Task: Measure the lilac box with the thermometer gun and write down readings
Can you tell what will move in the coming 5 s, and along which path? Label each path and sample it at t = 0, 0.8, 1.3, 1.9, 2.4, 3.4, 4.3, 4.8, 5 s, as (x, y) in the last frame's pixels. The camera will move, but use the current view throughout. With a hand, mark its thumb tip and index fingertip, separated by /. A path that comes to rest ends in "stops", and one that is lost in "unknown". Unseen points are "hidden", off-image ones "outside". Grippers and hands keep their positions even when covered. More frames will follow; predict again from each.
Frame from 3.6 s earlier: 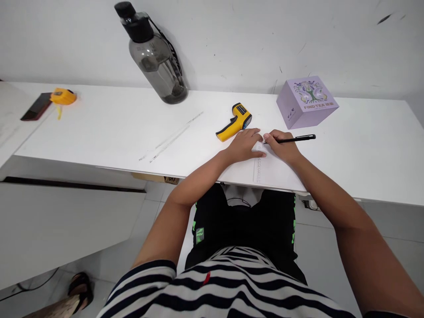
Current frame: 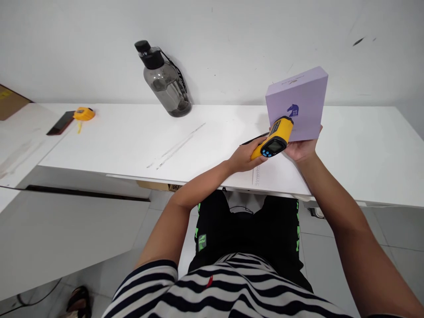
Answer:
yellow thermometer gun: (275, 140) (275, 139) (275, 139) (272, 134) (236, 124) (234, 130) stops
lilac box: (297, 106) (289, 106) (289, 106) (293, 106) (306, 115) (305, 113) stops
left hand: (268, 158)/(270, 138) (267, 158)/(269, 139) (267, 159)/(268, 139) (264, 155)/(264, 132) (241, 134)/(231, 125) unknown
right hand: (309, 117)/(281, 114) (329, 112)/(293, 113) (329, 113)/(292, 113) (331, 113)/(304, 113) (295, 124)/(317, 111) (291, 125)/(316, 112) (289, 120)/(322, 105) (266, 142)/(259, 139) (266, 141)/(262, 141)

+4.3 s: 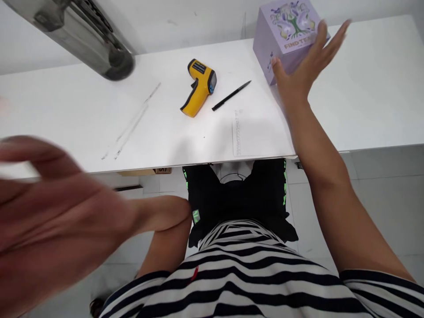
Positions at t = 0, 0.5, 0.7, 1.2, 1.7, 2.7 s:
black pen: (232, 95) (231, 107) (233, 108) (262, 88) (270, 97) (265, 98)
right hand: (271, 61)/(316, 27) (245, 101)/(237, 99) (245, 100)/(240, 101) (253, 82)/(264, 92) (238, 101)/(242, 112) (238, 106)/(245, 118)

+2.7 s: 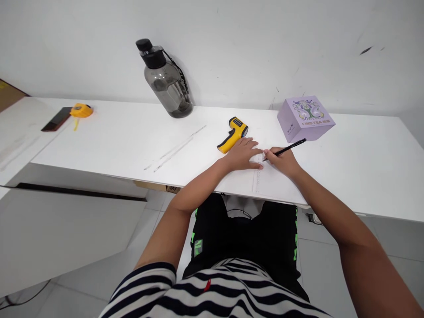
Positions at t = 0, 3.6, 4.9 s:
yellow thermometer gun: (234, 133) (234, 133) (247, 121)
black pen: (286, 149) (299, 152) (265, 156)
right hand: (264, 151)/(267, 161) (272, 139)/(269, 146) (295, 128)/(347, 114)

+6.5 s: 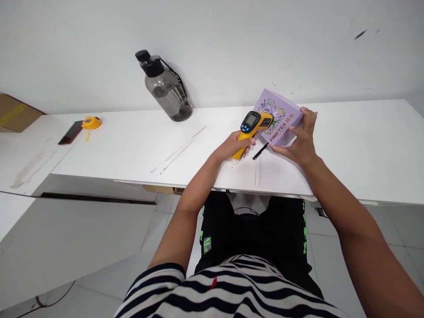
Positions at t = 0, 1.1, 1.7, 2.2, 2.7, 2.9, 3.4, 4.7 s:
yellow thermometer gun: (250, 129) (243, 121) (233, 126) (234, 126) (229, 132) stops
lilac box: (277, 118) (294, 111) (306, 112) stops
black pen: (261, 150) (261, 150) (261, 150) (261, 146) (288, 152) (280, 154) (278, 152) (275, 152)
left hand: (258, 141)/(258, 137) (250, 132)/(247, 129) (238, 137)/(229, 127) (242, 134)/(237, 124) (262, 165)/(259, 150) stops
right hand: (268, 145)/(283, 118) (286, 126)/(313, 104) (301, 120)/(325, 104) (275, 142)/(271, 141) (275, 139)/(275, 148) (266, 146)/(269, 151) (266, 147)/(268, 155) (266, 145)/(271, 155)

